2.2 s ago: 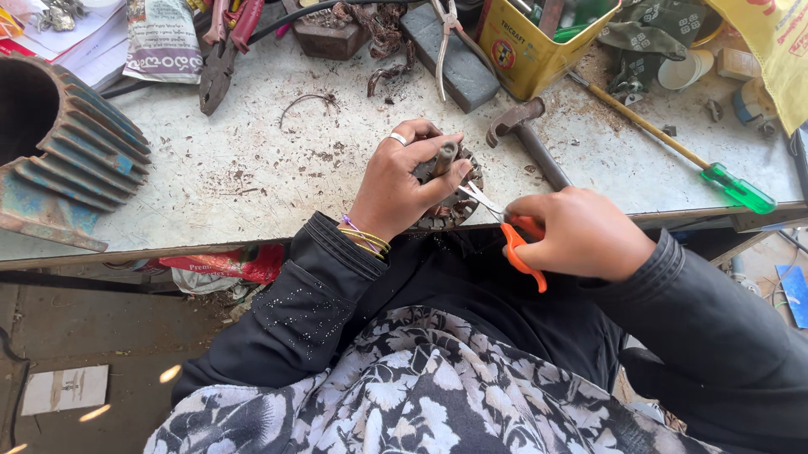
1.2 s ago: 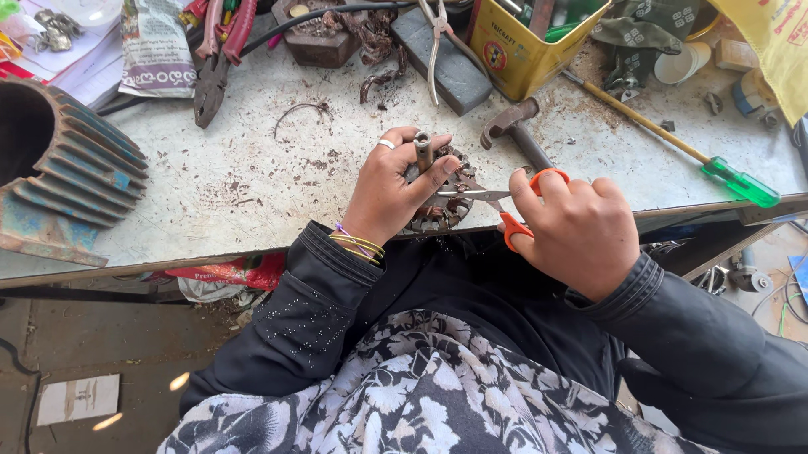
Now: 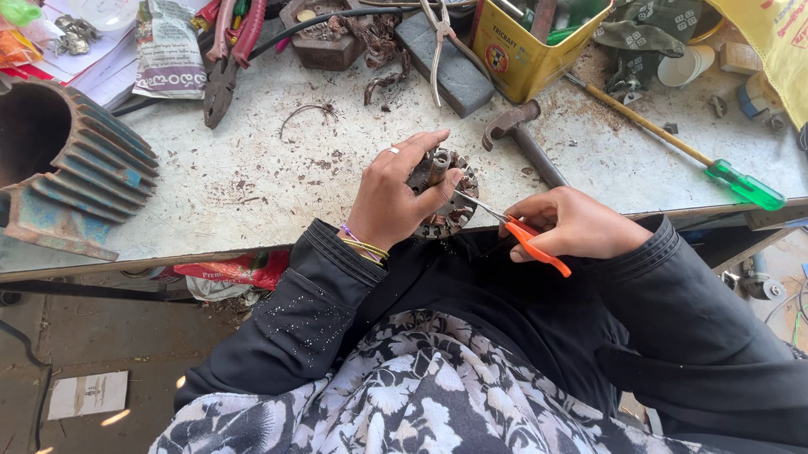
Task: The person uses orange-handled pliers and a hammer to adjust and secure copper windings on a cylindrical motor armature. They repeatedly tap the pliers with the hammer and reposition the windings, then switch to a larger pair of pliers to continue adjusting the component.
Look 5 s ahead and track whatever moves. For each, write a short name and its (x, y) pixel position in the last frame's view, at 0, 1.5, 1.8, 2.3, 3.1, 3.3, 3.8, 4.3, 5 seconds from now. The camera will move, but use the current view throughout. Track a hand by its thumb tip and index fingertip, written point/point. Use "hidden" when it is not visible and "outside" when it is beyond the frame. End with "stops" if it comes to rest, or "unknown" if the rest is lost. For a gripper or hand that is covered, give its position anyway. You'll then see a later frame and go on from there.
orange-handled scissors: (509, 223) (512, 218) (509, 210) (505, 209) (506, 211) (496, 202) (494, 143) (499, 166) (497, 161)
motor armature with shaft and copper windings: (441, 197) (439, 168) (433, 168) (434, 169) (430, 171) (428, 166) (420, 142) (429, 157) (429, 161)
left hand: (455, 175)/(441, 132) (475, 148)/(462, 134) (467, 155)/(473, 118) (468, 151)/(461, 138) (469, 162)/(464, 137) (463, 140)/(452, 148) (446, 90)/(442, 128) (460, 114)/(442, 141) (463, 121)/(451, 140)
right hand: (520, 256)/(508, 233) (494, 255)/(522, 212) (488, 248)/(516, 207) (484, 248)/(513, 202) (492, 247)/(499, 213) (492, 229)/(503, 195) (509, 142)/(509, 123) (507, 190)/(521, 155) (499, 181)/(495, 110)

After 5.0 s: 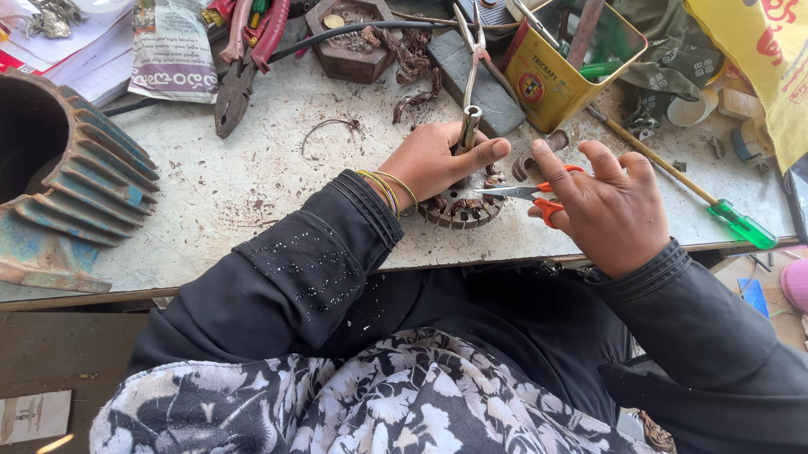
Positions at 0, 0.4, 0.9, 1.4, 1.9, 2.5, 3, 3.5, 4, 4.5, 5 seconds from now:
orange-handled scissors: (533, 194) (531, 204) (547, 199) (542, 210) (539, 215) (522, 231) (526, 224) (549, 218) (527, 208) (524, 224) (537, 220)
left hand: (507, 153)/(479, 166) (509, 158)/(481, 163) (512, 176)/(486, 165) (511, 173)/(489, 167) (511, 174)/(493, 162) (507, 179)/(493, 166) (506, 181)/(491, 158) (506, 175)/(491, 154) (508, 170)/(491, 155) (508, 173)/(496, 150) (507, 169)/(499, 146)
right hand: (531, 213)/(537, 143) (528, 223)/(555, 190) (519, 233)/(542, 169) (532, 242)/(556, 193) (538, 243)/(556, 196) (526, 259)/(529, 232) (517, 262)/(538, 215) (555, 250)/(569, 205) (541, 234)/(561, 211) (538, 257)/(541, 225) (536, 250)/(545, 226)

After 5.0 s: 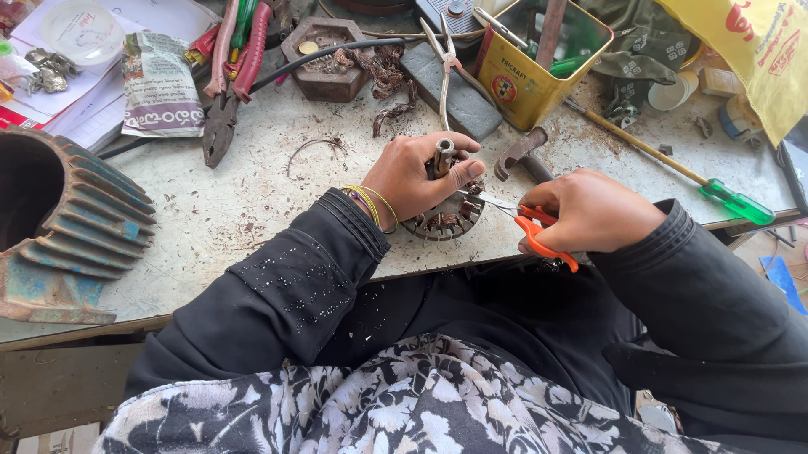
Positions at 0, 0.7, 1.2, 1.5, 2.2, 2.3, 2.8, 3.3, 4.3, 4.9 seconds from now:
orange-handled scissors: (521, 217) (525, 226) (512, 228) (515, 222) (500, 215) (499, 221) (505, 231) (507, 223) (513, 230) (516, 224)
left hand: (483, 171)/(475, 149) (479, 162)/(468, 134) (486, 163)/(455, 143) (489, 169)/(457, 141) (480, 162)/(457, 146) (486, 163)/(463, 144) (481, 163)/(467, 143) (492, 176)/(473, 151) (482, 179)/(436, 140) (480, 171)/(449, 132)
right hand: (522, 246)/(531, 223) (511, 271)/(523, 217) (512, 258)/(535, 225) (524, 248)/(543, 223) (510, 241)/(523, 206) (514, 252)/(520, 219) (503, 266)/(501, 239) (496, 271)/(512, 212) (521, 258)/(536, 225) (515, 253)/(542, 225)

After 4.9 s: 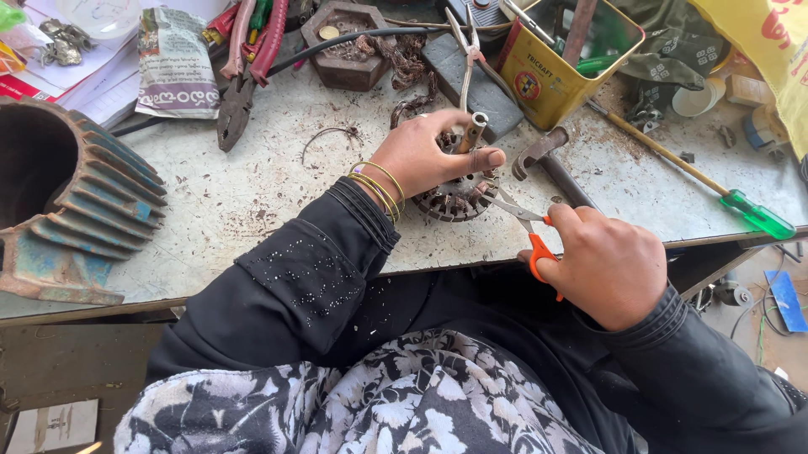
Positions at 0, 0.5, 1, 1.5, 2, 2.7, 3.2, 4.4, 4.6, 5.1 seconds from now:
orange-handled scissors: (532, 226) (537, 224) (529, 218) (516, 224) (525, 232) (517, 235) (509, 217) (520, 189) (522, 202) (527, 220)
left hand: (500, 170)/(467, 127) (498, 167)/(469, 145) (497, 155)/(474, 153) (488, 159)/(483, 150) (474, 166)/(481, 156) (499, 161)/(482, 146) (503, 162)/(488, 152) (504, 138)/(477, 131) (507, 152)/(480, 153) (503, 147)/(481, 137)
right hand: (530, 255)/(558, 228) (538, 253)/(563, 228) (534, 241)/(556, 220) (530, 256)/(540, 227) (518, 260)/(516, 259) (499, 284)/(535, 237) (496, 259)/(512, 217) (530, 217)/(538, 169) (517, 242)/(540, 180) (523, 257)/(547, 219)

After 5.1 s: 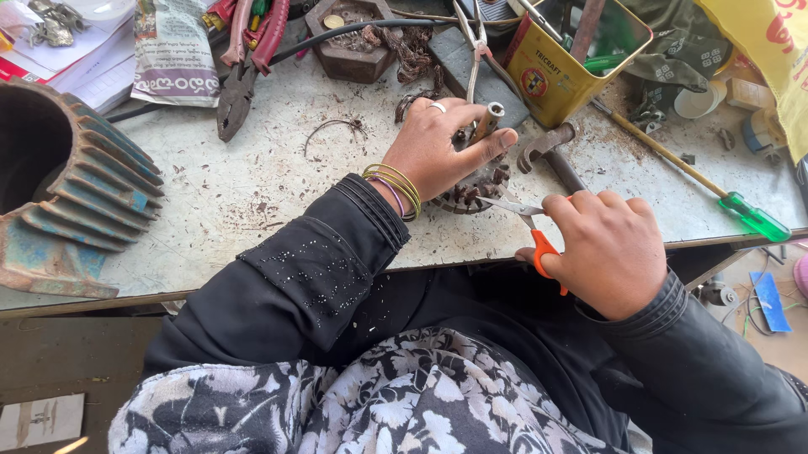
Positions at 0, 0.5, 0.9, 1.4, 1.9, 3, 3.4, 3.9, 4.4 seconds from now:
left hand: (512, 144)/(487, 134) (510, 133)/(476, 143) (511, 137)/(479, 147) (507, 142)/(478, 148) (511, 142)/(483, 140) (511, 152)/(487, 131) (506, 143)/(480, 131) (500, 137)/(484, 131) (505, 135)/(475, 133)
right hand: (527, 255)/(551, 218) (564, 243)/(565, 214) (547, 238)/(561, 210) (531, 237)/(549, 208) (523, 248)/(552, 203) (521, 252)/(537, 230) (522, 242)/(556, 222) (506, 257)/(536, 242) (504, 276)/(534, 220)

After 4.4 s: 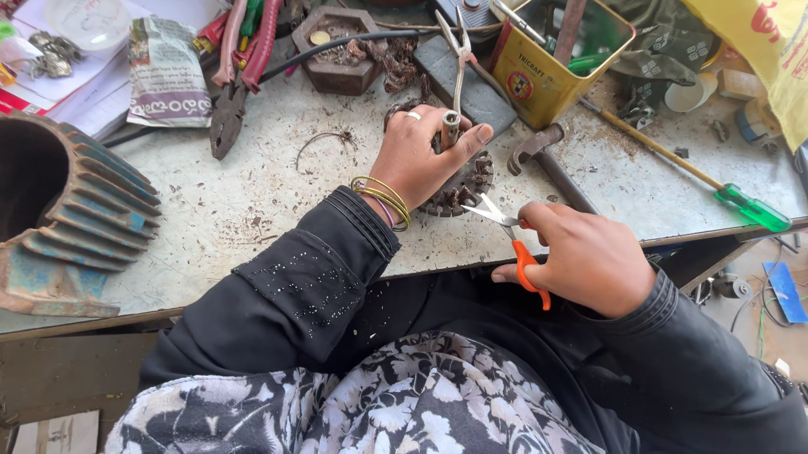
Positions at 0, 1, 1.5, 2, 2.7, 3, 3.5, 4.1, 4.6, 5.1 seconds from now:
orange-handled scissors: (514, 231) (502, 221) (513, 193) (568, 207) (494, 177) (598, 179) (621, 190) stops
motor armature with shaft and copper windings: (451, 175) (453, 176) (453, 168) (452, 170) (498, 168) (498, 168) (469, 170) (453, 170) (456, 177) (425, 137)
left hand: (490, 140)/(463, 139) (497, 157)/(473, 119) (478, 129)/(467, 123) (496, 150)/(477, 88) (492, 180)/(520, 159) (504, 172)/(503, 99) (489, 135)/(490, 106) (478, 120)/(480, 81) (485, 159)/(480, 146) (385, 67)/(397, 68)
right hand: (498, 278)/(526, 221) (489, 268)/(529, 232) (513, 218)/(540, 202) (527, 247)/(573, 169) (479, 225)/(523, 138) (591, 193)/(645, 165) (668, 209)/(676, 193) (712, 222)/(718, 203) (717, 216)/(721, 198) (729, 214)/(723, 196)

